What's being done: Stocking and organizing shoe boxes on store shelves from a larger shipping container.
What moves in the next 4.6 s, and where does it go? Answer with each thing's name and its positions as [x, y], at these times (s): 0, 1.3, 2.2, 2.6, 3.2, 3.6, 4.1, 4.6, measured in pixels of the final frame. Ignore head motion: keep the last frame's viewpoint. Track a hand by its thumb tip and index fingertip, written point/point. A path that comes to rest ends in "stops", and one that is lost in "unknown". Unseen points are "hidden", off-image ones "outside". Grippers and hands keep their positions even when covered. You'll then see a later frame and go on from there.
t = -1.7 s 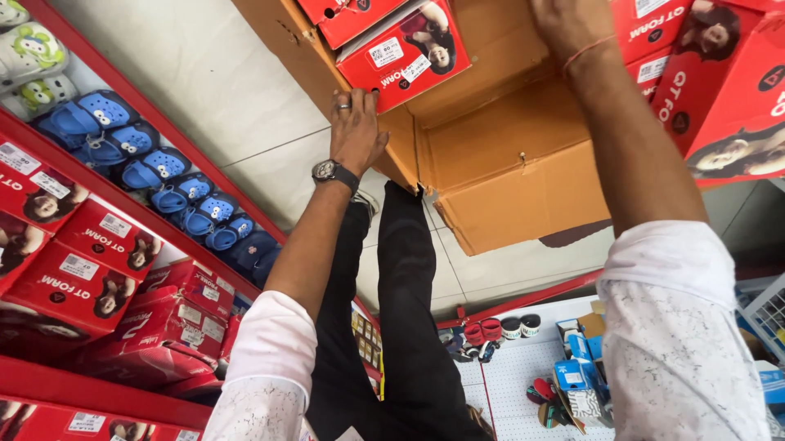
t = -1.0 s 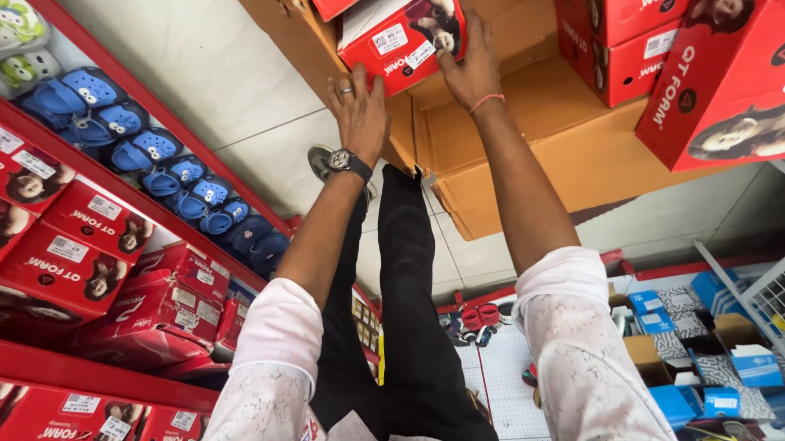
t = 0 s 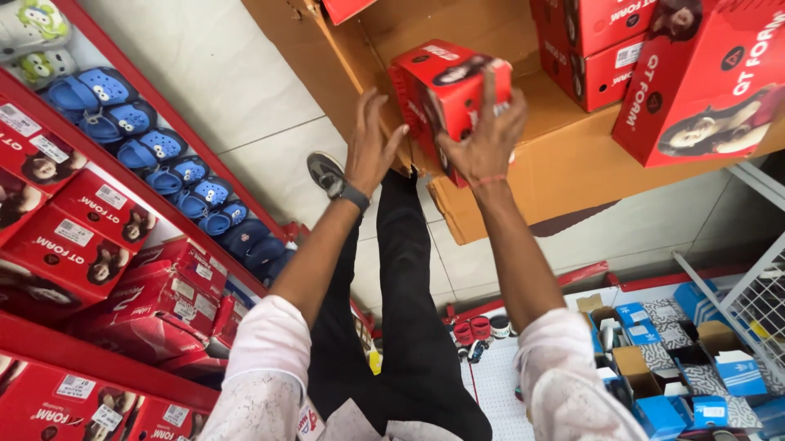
red QT Foam shoe box with loose lid: [451, 108] [348, 205] outside outside outside outside outside outside
left hand: [404, 126]/[381, 95] [273, 194]/[317, 182] outside outside outside outside outside outside
right hand: [438, 135]/[486, 71] [420, 245]/[420, 247] outside outside outside outside unknown

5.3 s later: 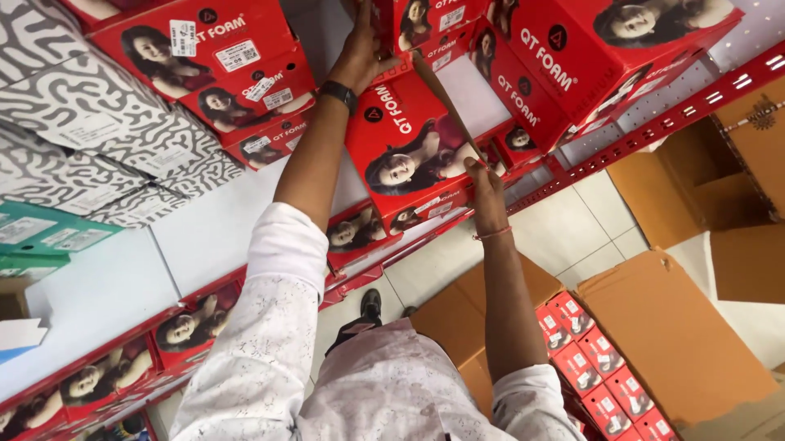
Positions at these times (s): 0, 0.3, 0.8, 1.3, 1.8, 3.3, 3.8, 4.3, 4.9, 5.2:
red QT Foam shoe box with loose lid: [411, 145] [409, 141] [410, 142] [398, 140] [396, 151] [375, 193] [306, 209] [309, 209] [318, 213] [348, 216]
left hand: [367, 4]/[374, 12] outside outside/[394, 3] [359, 141]/[331, 120] [345, 156]/[339, 134] [325, 243]/[319, 213] [224, 283]/[247, 245] [228, 284]/[244, 249] [265, 266]/[257, 230] [309, 265]/[303, 227]
right hand: [476, 164]/[468, 162] [477, 162]/[467, 163] [476, 162]/[470, 167] [476, 160]/[468, 152] [461, 168]/[445, 124] [439, 176]/[426, 168] [380, 171]/[359, 177] [378, 182]/[369, 196] [390, 187]/[374, 191] [425, 216]/[407, 198]

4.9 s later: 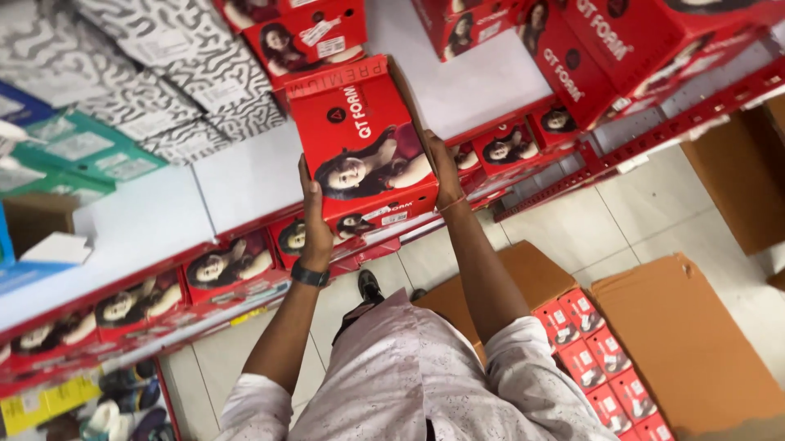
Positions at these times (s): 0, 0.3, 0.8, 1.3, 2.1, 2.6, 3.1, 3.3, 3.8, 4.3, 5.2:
red QT Foam shoe box with loose lid: [362, 147] [392, 149] [501, 94] [686, 54] outside outside outside stops
stack of red QT Foam shoe boxes: [469, 25] [469, 25] [469, 25] [469, 25] [469, 25] [469, 25] [469, 25] [469, 25] [469, 25] outside outside
left hand: [312, 183]/[304, 154] [353, 187]/[348, 157] [436, 162]/[430, 111] [594, 6]/outside [688, 22]/outside [722, 22]/outside [588, 50]/[564, 11] [491, 63]/[472, 29] [466, 56]/[444, 8] [476, 45]/[454, 1] [445, 71]/[405, 31]
right hand: [433, 131]/[414, 137] [468, 153]/[449, 141] [613, 172]/[581, 121] [749, 101]/[772, 68] [784, 28]/outside [738, 18]/outside [686, 75]/[727, 52] [609, 77]/[626, 60] [504, 50]/[531, 13] [494, 34]/outside [497, 42]/[503, 32]

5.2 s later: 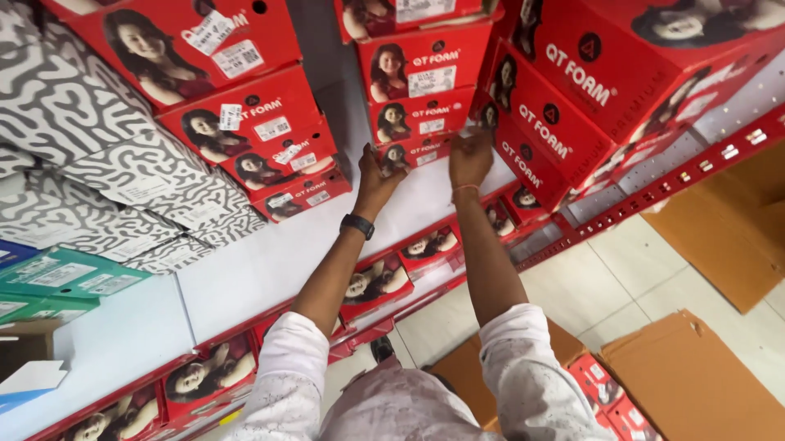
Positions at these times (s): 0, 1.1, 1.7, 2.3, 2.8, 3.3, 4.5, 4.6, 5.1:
stack of red QT Foam shoe boxes: [422, 80] [377, 80] [371, 81] [373, 74] [372, 76] [381, 81] [372, 85] stops
left hand: [409, 173]/[370, 142] [388, 174]/[338, 143] [370, 142]/[347, 101] [362, 133]/[341, 89] [367, 153]/[355, 123] [371, 194]/[366, 162] [378, 215]/[366, 177] stops
right hand: [456, 140]/[461, 132] [404, 140]/[412, 96] [432, 56]/[420, 41] outside [460, 44]/[435, 28] [420, 122]/[412, 115] [441, 94]/[424, 103] [443, 77]/[423, 81] outside

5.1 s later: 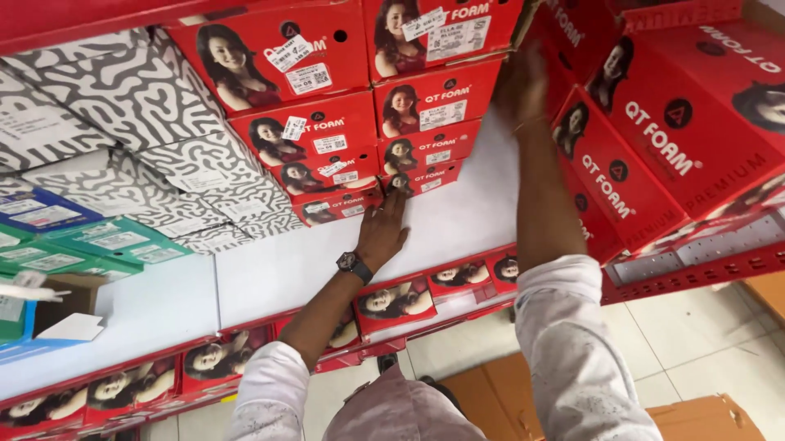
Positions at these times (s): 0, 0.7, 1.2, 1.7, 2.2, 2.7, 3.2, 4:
red QT Foam shoe box with loose lid: [697, 113] [697, 113] [697, 113] [702, 125] [682, 134] [636, 142] [646, 139] [638, 90]
left hand: [406, 230]/[400, 192] [411, 229]/[402, 191] [506, 248]/[495, 202] [636, 252]/[636, 183] [673, 223]/[631, 131] [595, 201]/[557, 133] [573, 268]/[528, 156] [536, 240]/[477, 115]
right hand: [536, 38]/[497, 24] [502, 62]/[476, 55] [754, 209]/[749, 190] outside outside [692, 224]/[775, 183] [684, 275]/outside [664, 232]/outside

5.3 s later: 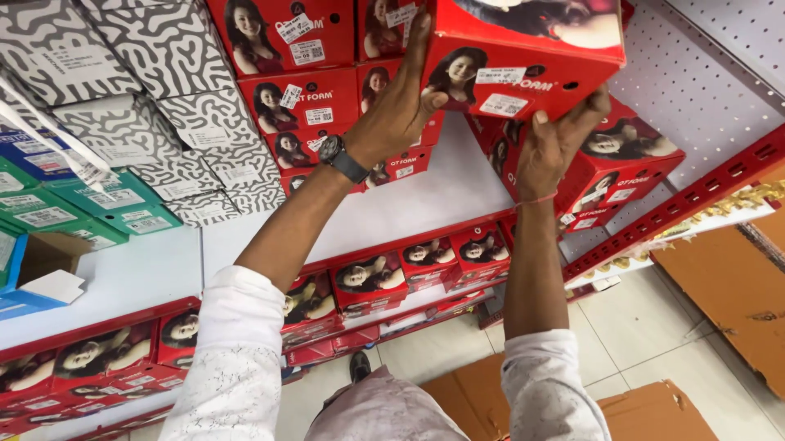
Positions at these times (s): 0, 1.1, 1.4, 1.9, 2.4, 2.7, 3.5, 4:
red QT Foam shoe box with loose lid: [525, 55] outside outside hidden hidden hidden hidden hidden
left hand: [443, 96]/[416, 26] outside outside outside [381, 6]/outside [430, 83]/[425, 52] [584, 192]/[552, 166] [573, 180]/[545, 165]
right hand: [533, 114]/[593, 74] outside outside outside [487, 62]/[500, 30] [587, 134]/[592, 118] [655, 164]/[682, 156] [660, 180]/[681, 162]

